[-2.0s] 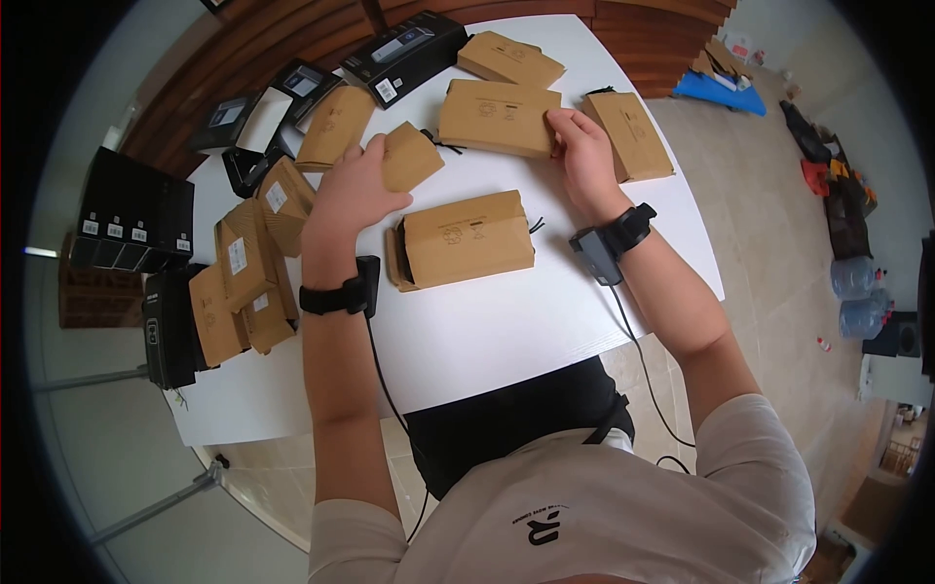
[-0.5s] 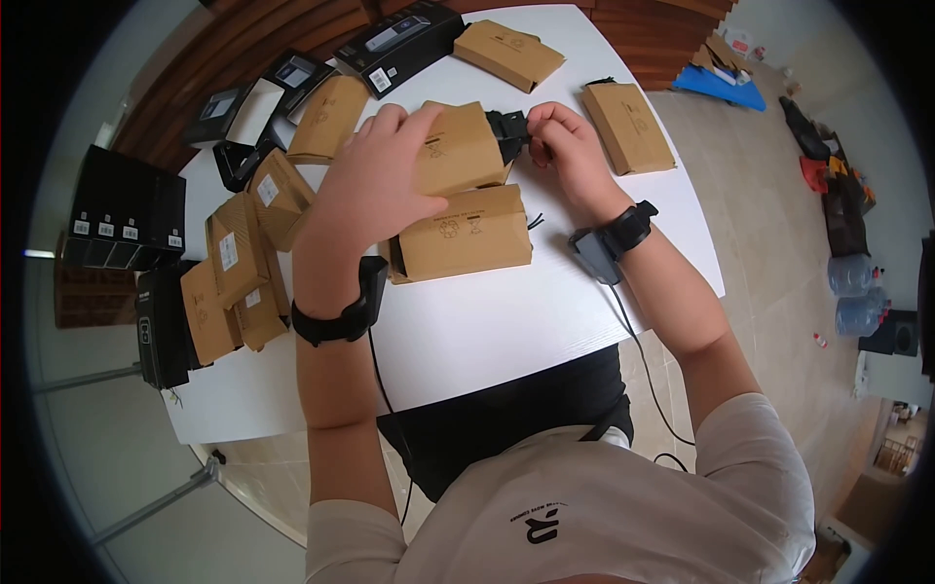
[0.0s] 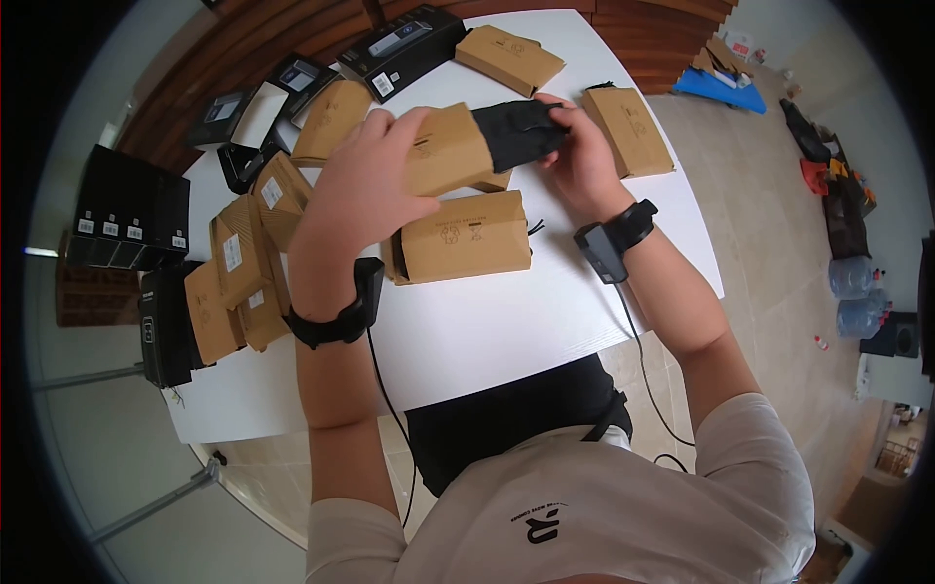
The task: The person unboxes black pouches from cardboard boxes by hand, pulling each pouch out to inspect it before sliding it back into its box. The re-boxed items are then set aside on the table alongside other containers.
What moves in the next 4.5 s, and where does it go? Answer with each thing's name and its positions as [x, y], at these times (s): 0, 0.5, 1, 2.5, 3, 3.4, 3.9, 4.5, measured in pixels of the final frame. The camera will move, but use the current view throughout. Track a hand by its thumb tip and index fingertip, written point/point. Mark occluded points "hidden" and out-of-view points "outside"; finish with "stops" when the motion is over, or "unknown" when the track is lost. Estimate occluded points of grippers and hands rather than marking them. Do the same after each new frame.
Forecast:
brown cardboard sleeve box: [427, 155] [408, 152] [431, 153] [384, 172] [368, 226] stops
brown cardboard sleeve box: [494, 178] [494, 178] [494, 178] [471, 136] [486, 110] [470, 143] [470, 145] [461, 155]
black fabric pouch with white logo: [514, 133] [531, 122] [519, 129] hidden hidden hidden hidden hidden
left hand: [424, 199]/[422, 116] [403, 203]/[394, 112] [432, 202]/[425, 115] [381, 214]/[370, 137] [407, 176]/[389, 88] [428, 185]/[433, 104] [421, 186]/[429, 103] [411, 205]/[416, 120]
right hand: [553, 108]/[530, 101] [583, 102]/[560, 97] [561, 102]/[539, 107] [514, 136]/[517, 147] [546, 111]/[539, 118] [535, 128]/[524, 134] [520, 134]/[503, 123] [504, 160]/[493, 131]

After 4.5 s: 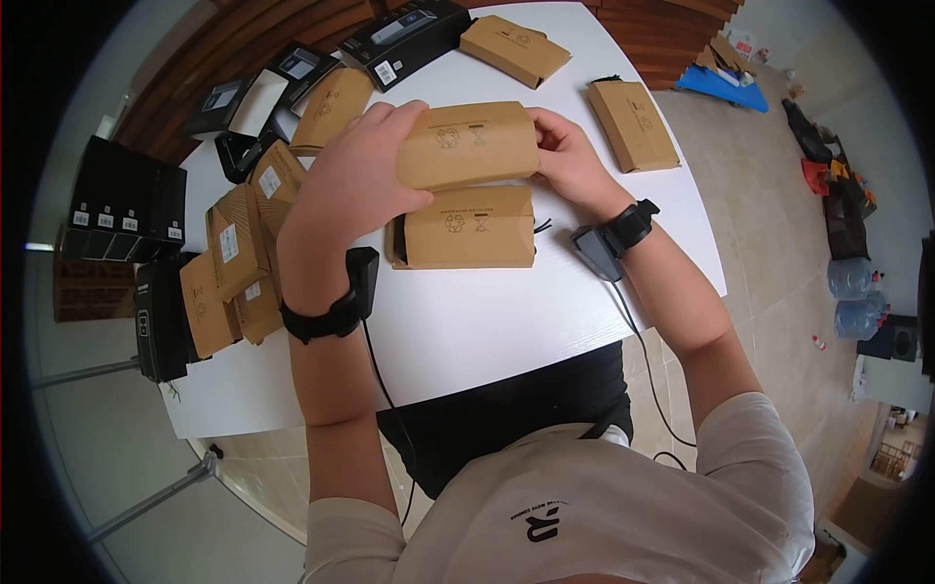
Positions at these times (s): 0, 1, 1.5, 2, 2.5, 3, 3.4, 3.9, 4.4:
brown cardboard sleeve box: [465, 145] [456, 138] [397, 121] [422, 137] [438, 131] [492, 126] [478, 123] [495, 128] [498, 104]
black folded strap pouch: hidden [527, 144] [515, 118] [554, 114] [523, 130] [528, 128] [532, 126] hidden hidden
left hand: [413, 195]/[419, 108] [396, 183]/[410, 95] [350, 186]/[343, 91] [367, 204]/[378, 99] [383, 196]/[391, 102] [433, 183]/[439, 94] [422, 178]/[426, 90] [442, 178]/[442, 92] [467, 255]/[473, 175]
right hand: [508, 151]/[497, 121] [536, 110]/[505, 115] [541, 112]/[530, 90] [570, 92]/[549, 109] [548, 99]/[533, 111] [537, 115]/[519, 101] [533, 113]/[524, 100] [529, 113]/[519, 124] [540, 104]/[537, 114]

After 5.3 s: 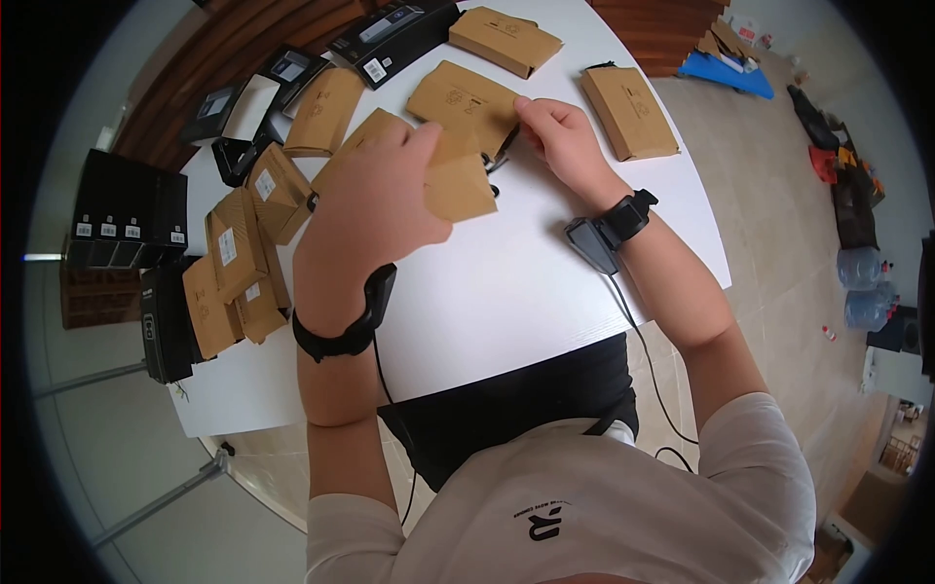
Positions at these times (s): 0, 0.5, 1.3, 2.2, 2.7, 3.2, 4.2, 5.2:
brown cardboard sleeve box: [431, 190] [428, 167] [408, 163] [375, 151] [380, 155] [405, 165] [471, 185] [459, 226]
black fabric pouch with white logo: hidden hidden [482, 134] [515, 88] [500, 109] [499, 127] hidden hidden
left hand: [426, 218]/[425, 135] [424, 195]/[430, 121] [407, 195]/[396, 112] [387, 194]/[359, 106] [390, 201]/[365, 112] [410, 209]/[393, 123] [482, 227]/[456, 159] [386, 189]/[371, 120]
right hand: [516, 101]/[521, 133] [486, 148]/[486, 161] [509, 112]/[498, 93] [573, 87]/[547, 78] [562, 93]/[538, 82] [542, 100]/[521, 87] [501, 134]/[494, 151] [500, 131]/[510, 155]

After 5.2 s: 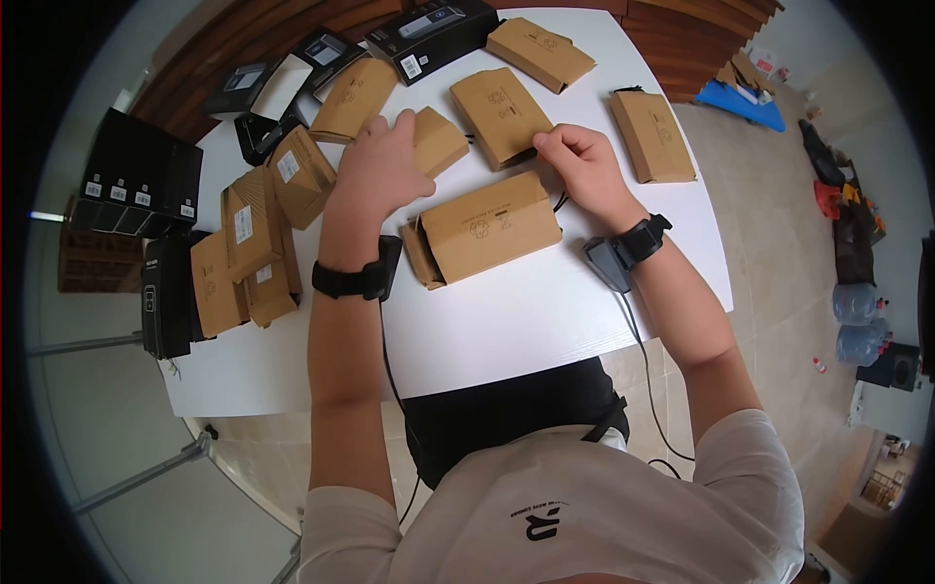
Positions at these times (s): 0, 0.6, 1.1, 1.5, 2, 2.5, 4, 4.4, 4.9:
brown cardboard sleeve box: [413, 152] [471, 147] [465, 150] [454, 146] [431, 148] [451, 158] [414, 156] [413, 172] [415, 210]
brown cardboard sleeve box: [501, 115] [501, 115] [501, 115] [501, 115] [501, 115] [501, 115] [501, 115] [507, 115] [520, 111]
black fabric pouch with white logo: hidden hidden [532, 138] [529, 130] [559, 143] [542, 138] hidden hidden hidden
left hand: [414, 186]/[406, 115] [456, 183]/[476, 97] [442, 192]/[459, 103] [437, 189]/[444, 102] [420, 197]/[428, 105] [436, 208]/[444, 112] [409, 191]/[404, 110] [415, 195]/[411, 120] [456, 155]/[465, 70]
right hand: [534, 142]/[540, 166] [527, 155]/[521, 157] [568, 114]/[555, 119] [562, 114]/[546, 108] [601, 103]/[577, 99] [591, 103]/[571, 108] [555, 126]/[550, 120] [554, 128]/[549, 117] [575, 118]/[574, 112]

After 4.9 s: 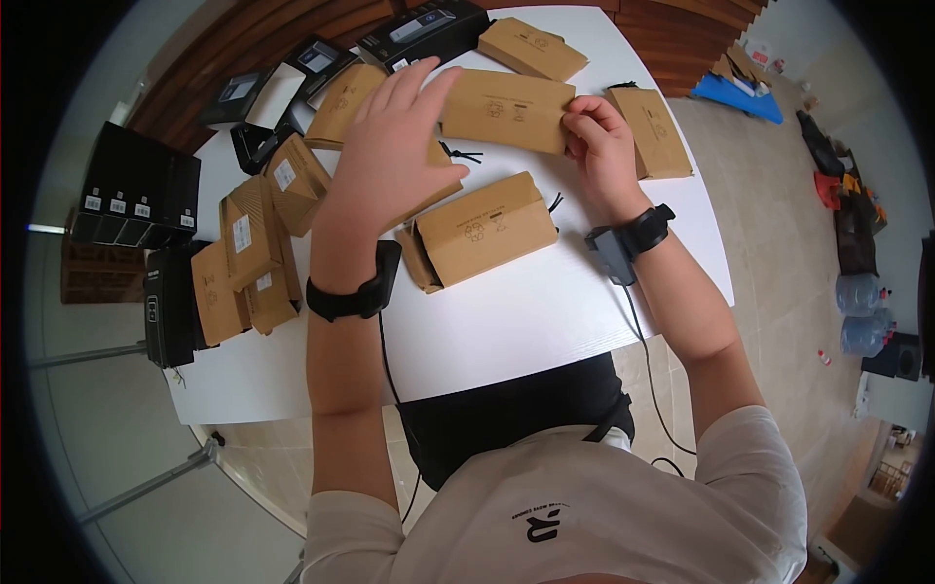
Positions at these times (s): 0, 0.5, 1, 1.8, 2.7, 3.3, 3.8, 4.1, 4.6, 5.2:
brown cardboard sleeve box: [505, 111] [505, 132] [496, 119] [487, 144] [453, 128] [444, 130] [445, 132] [442, 133] [429, 123] [468, 141]
black folded strap pouch: hidden hidden hidden hidden [537, 123] [530, 138] [538, 121] [535, 128] [557, 102] [554, 124]
left hand: [449, 157]/[454, 72] [458, 167]/[476, 82] [445, 161]/[451, 83] [434, 184]/[450, 99] [402, 178]/[408, 88] [398, 175]/[403, 89] [402, 181]/[401, 93] [400, 182]/[397, 96] [393, 180]/[381, 90] [424, 189]/[423, 101]
right hand: [568, 116]/[567, 109] [566, 123]/[569, 119] [549, 118]/[534, 113] [526, 158]/[516, 115] [554, 137]/[541, 98] [520, 181]/[526, 94] [532, 151]/[538, 98] [530, 157]/[533, 102] [599, 113]/[569, 109] [566, 133]/[538, 107]

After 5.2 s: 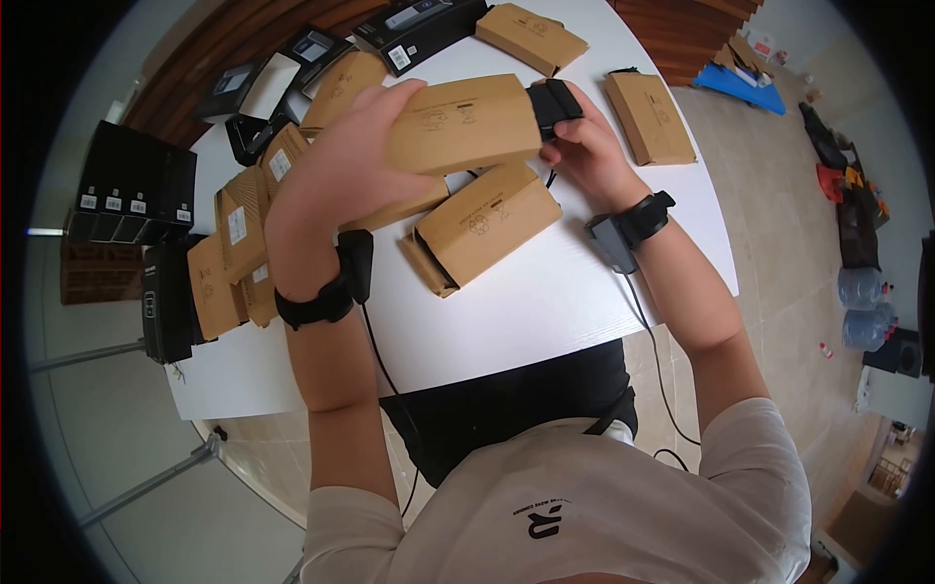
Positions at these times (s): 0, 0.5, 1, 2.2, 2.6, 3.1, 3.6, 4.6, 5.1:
brown cardboard sleeve box: [463, 126] [494, 116] [501, 118] [513, 127] stops
brown cardboard sleeve box: [485, 223] [485, 223] [485, 223] [489, 232] [478, 249] [479, 249] [483, 257] [491, 230] [473, 136]
black fabric pouch with white logo: hidden hidden hidden hidden hidden hidden hidden [562, 177] [566, 87]
left hand: [419, 175]/[417, 86] [450, 159]/[450, 75] [468, 168]/[459, 76] [478, 297]/[442, 232] [469, 317]/[421, 246] [466, 316]/[419, 246] [466, 323]/[415, 249] [473, 303]/[425, 221] [445, 203]/[413, 119]
right hand: [564, 117]/[536, 91] [571, 91]/[528, 86] [549, 102]/[528, 100] [565, 130]/[560, 133] [559, 194]/[552, 195] [546, 231]/[522, 201] [547, 253]/[531, 237] [573, 188]/[552, 168] [577, 109]/[567, 65]

